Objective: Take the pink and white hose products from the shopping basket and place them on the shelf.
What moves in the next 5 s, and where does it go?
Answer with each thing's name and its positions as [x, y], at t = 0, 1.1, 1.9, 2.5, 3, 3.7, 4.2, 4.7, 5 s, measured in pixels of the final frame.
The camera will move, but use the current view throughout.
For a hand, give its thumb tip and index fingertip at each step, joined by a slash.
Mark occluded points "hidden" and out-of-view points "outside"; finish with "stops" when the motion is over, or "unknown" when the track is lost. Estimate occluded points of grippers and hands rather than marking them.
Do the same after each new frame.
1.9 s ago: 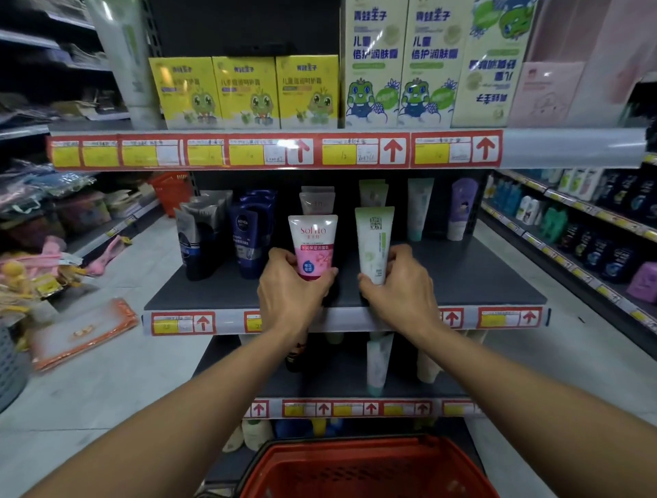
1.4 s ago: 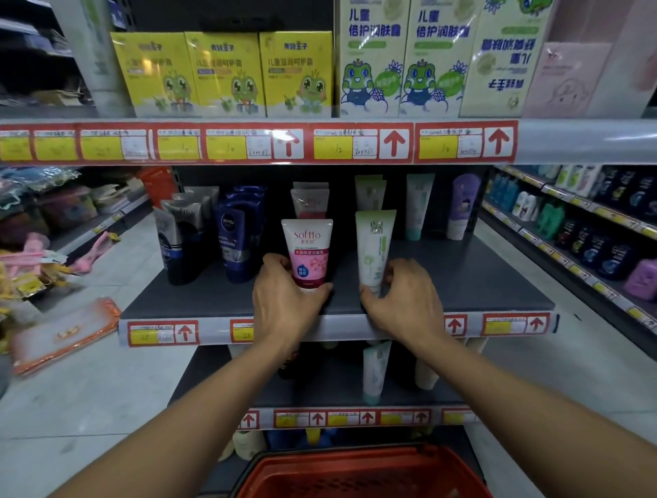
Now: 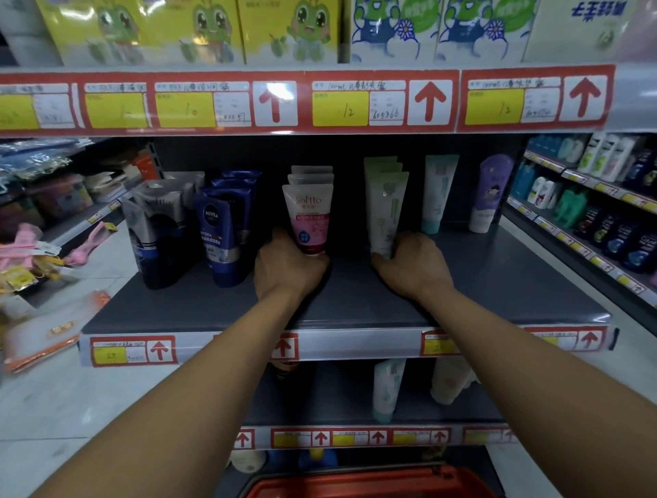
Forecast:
left hand: [329, 248]/[295, 238] [330, 252]/[293, 240] [313, 293]/[302, 279] [314, 387]/[314, 386] outside outside outside outside outside
right hand: [374, 252]/[390, 251] [371, 253]/[390, 253] [405, 276]/[413, 276] [418, 379]/[416, 379] outside/[401, 497] outside outside outside outside

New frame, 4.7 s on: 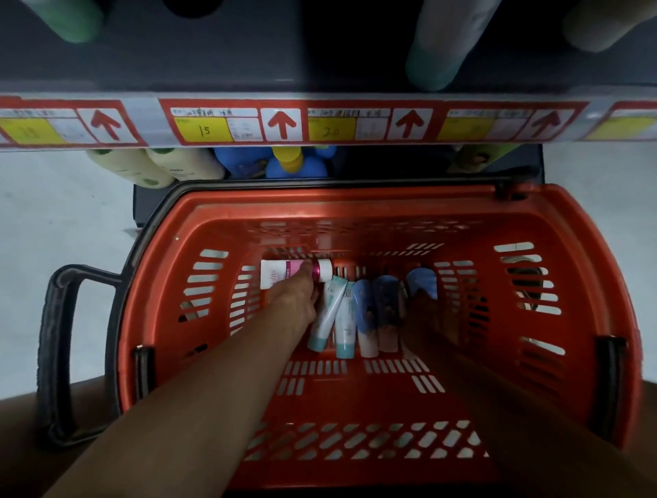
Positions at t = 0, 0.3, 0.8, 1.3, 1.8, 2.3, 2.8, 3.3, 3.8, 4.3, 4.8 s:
pink and white Softto tube with green badge: [295, 271] [289, 282] [287, 290] [297, 287] [300, 287] [287, 286] [268, 301] [181, 281] hidden hidden hidden
white and light green tube: [406, 313] [402, 309] [394, 305] [382, 292] [399, 292] [402, 282] [434, 313] outside hidden hidden hidden
left hand: [317, 262]/[313, 272] [311, 267]/[312, 279] [310, 287]/[312, 294] [327, 312]/[304, 306] [335, 328]/[307, 301] [330, 330]/[281, 298] [321, 379]/[278, 313] [367, 439]/[192, 308] unknown
right hand: [394, 321]/[408, 308] [394, 320]/[409, 282] [384, 327]/[392, 282] [371, 324]/[398, 287] [389, 327]/[392, 307] [393, 322]/[413, 283] [419, 370]/[455, 300] [516, 415]/outside unknown

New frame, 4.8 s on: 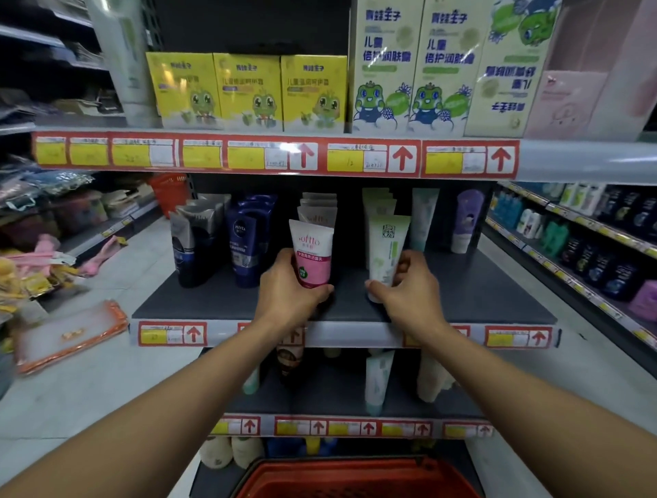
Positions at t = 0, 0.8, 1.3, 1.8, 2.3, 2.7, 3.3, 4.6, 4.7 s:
white and light green tube: [386, 254] [384, 247] [384, 242] [382, 241] [381, 240] [380, 238] [379, 237] [372, 234] [372, 234]
left hand: [331, 288]/[304, 259] [332, 273]/[311, 261] [330, 276]/[303, 258] [331, 277]/[302, 258] [332, 277]/[302, 260] [331, 277]/[301, 259] [335, 277]/[302, 261] [315, 373]/[310, 350] [317, 389]/[312, 369]
right hand: [367, 283]/[391, 262] [362, 281]/[380, 273] [367, 277]/[382, 270] [370, 277]/[382, 272] [371, 276]/[384, 270] [372, 276]/[384, 270] [370, 277]/[383, 272] [427, 357]/[434, 342] [426, 379]/[432, 365]

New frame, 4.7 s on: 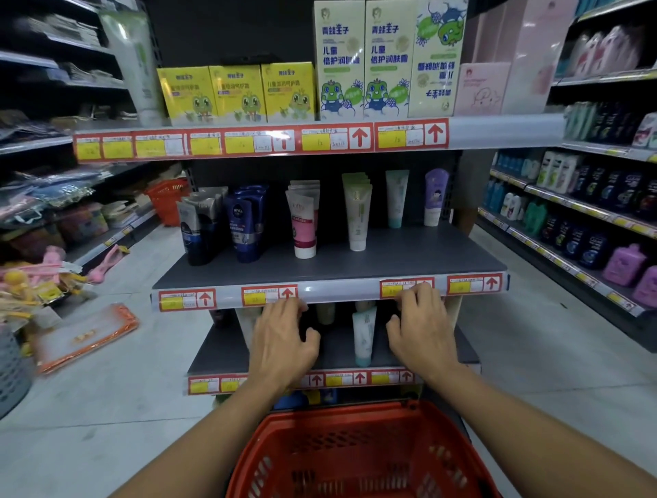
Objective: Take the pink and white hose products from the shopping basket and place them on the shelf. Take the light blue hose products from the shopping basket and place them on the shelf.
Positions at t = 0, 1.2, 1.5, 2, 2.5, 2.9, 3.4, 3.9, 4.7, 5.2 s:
white and teal tube: hidden outside outside outside outside [321, 484] [351, 437] [401, 349] [433, 212] [420, 221]
light blue cartoon tube: hidden outside outside outside outside [403, 489] [418, 427] [464, 338] [477, 218] [465, 227]
left hand: [309, 329]/[304, 314] outside/[303, 495] outside unknown
right hand: [398, 318]/[402, 306] outside unknown

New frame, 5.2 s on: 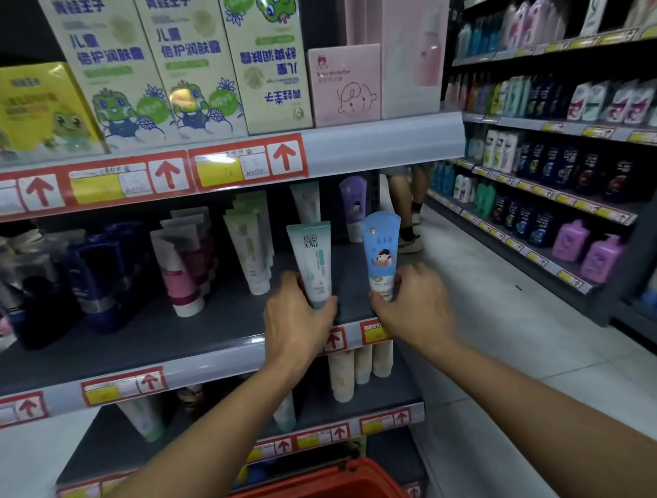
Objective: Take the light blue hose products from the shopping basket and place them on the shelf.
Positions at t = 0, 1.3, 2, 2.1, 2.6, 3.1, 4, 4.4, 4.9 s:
white and teal tube: [312, 263] [315, 223] stops
light blue cartoon tube: [381, 254] [360, 212] [358, 210] [358, 210] [358, 209] [358, 209] [358, 214] stops
left hand: [334, 296]/[306, 283] [333, 252]/[300, 245] [326, 248]/[303, 249] [326, 249]/[303, 249] [326, 248]/[302, 248] [326, 248]/[301, 247] [337, 276]/[331, 267] [299, 308]/[295, 292] [220, 401]/[220, 381]
right hand: [373, 294]/[394, 284] [351, 250]/[369, 243] [355, 246]/[375, 238] [355, 245]/[376, 238] [355, 247]/[375, 236] [355, 246]/[376, 237] [355, 276]/[369, 275] [339, 292]/[358, 291] [269, 377]/[283, 369]

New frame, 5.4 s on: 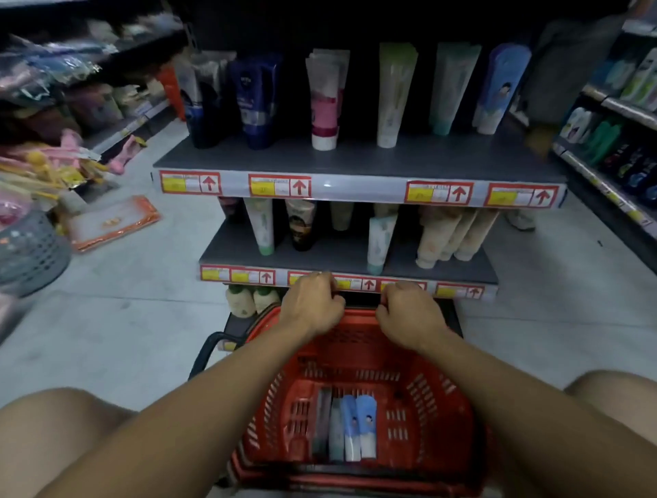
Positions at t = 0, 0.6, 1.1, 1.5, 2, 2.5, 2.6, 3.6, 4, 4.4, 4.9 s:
white and teal tube: [321, 422] [321, 422] [323, 410] [323, 408] [331, 380] [365, 337] [373, 327] [505, 137] [486, 101] [478, 105] [471, 99]
light blue cartoon tube: [366, 425] [366, 425] [366, 417] [367, 414] [376, 383] [408, 339] [419, 326] [561, 136] [538, 113] [532, 120] [522, 110]
left hand: [337, 295]/[335, 289] [323, 373]/[319, 377] [324, 424]/[314, 416] [324, 435]/[317, 424] [338, 400]/[321, 392] [365, 368]/[350, 350] [372, 359]/[358, 342] [503, 186]/[469, 164] [490, 139]/[457, 123] [489, 143]/[453, 126] [473, 141]/[446, 128]
right hand: [381, 304]/[389, 301] [371, 393]/[383, 406] [362, 426]/[370, 428] [356, 433]/[376, 427] [374, 406]/[379, 403] [401, 364]/[420, 359] [412, 354]/[426, 351] [530, 174]/[564, 157] [516, 142]/[546, 126] [508, 153]/[536, 143] [497, 152]/[514, 150]

